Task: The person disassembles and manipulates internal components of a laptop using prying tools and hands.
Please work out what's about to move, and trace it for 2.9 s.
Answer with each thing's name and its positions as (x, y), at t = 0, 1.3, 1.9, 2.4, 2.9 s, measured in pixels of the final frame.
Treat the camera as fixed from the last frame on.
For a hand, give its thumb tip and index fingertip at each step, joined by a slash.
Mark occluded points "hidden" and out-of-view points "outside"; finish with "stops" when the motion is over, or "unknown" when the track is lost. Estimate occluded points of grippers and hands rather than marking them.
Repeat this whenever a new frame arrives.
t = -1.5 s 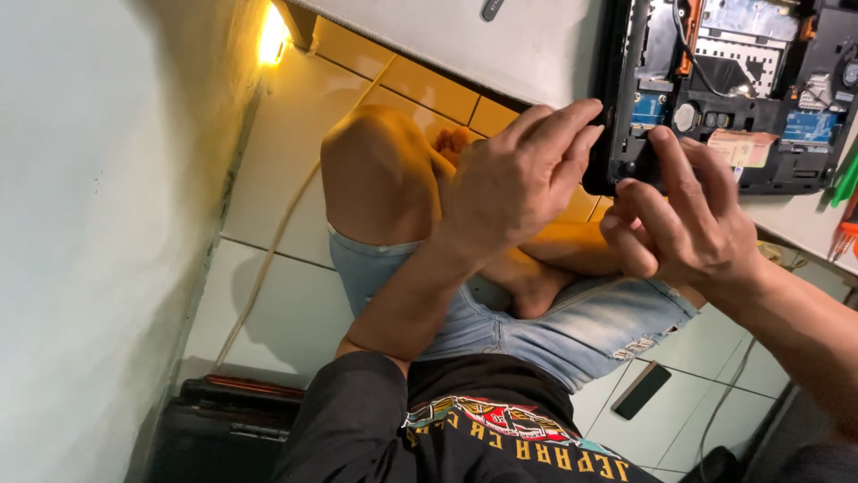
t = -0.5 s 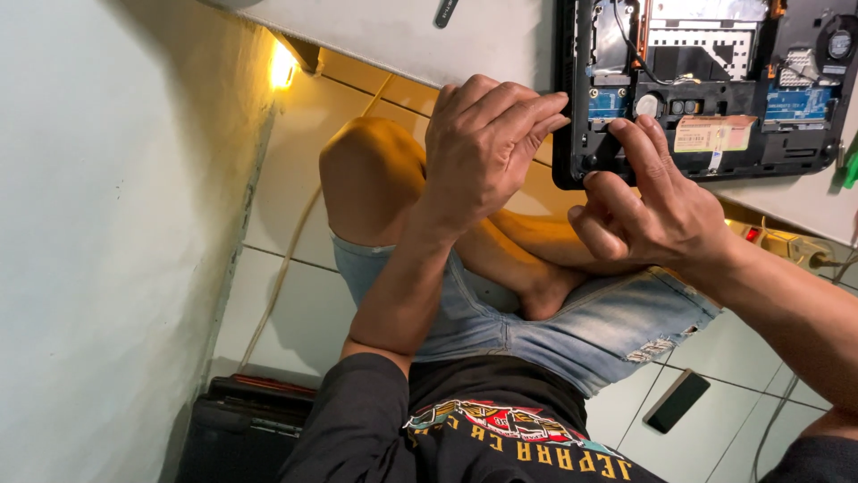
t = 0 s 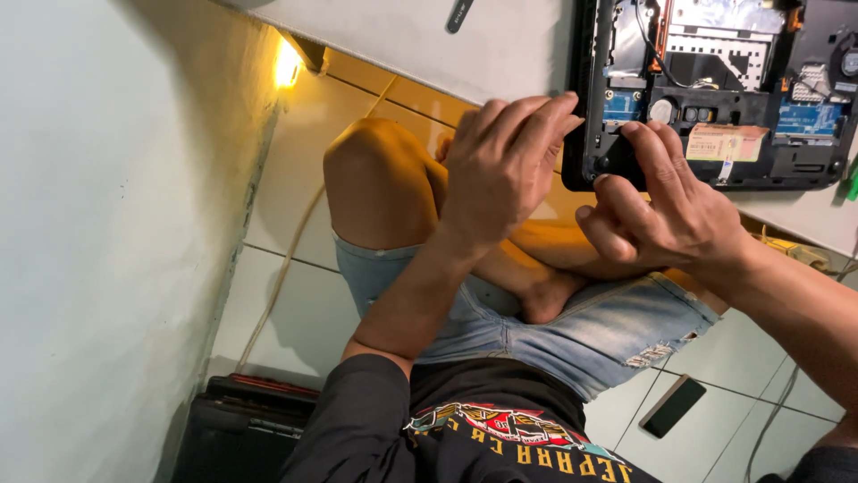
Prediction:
black laptop with exposed internals: (715, 90) (682, 90) (657, 98) stops
left hand: (572, 120)/(572, 96) (568, 146)/(553, 155) (572, 164)/(548, 165) (607, 199)/(597, 146) (614, 209)/(600, 142)
right hand: (599, 198)/(593, 209) (597, 199)/(627, 160) (616, 203)/(638, 185) (631, 215)/(662, 204) (642, 217)/(677, 213)

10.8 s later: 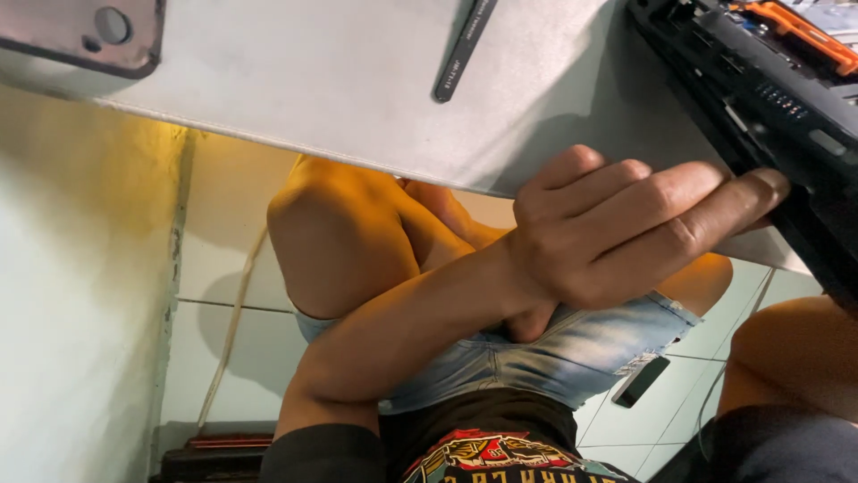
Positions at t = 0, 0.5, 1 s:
black laptop with exposed internals: (791, 94) (846, 136) outside
left hand: (768, 209)/(764, 176) (738, 234)/(754, 190) (675, 407)/(719, 236)

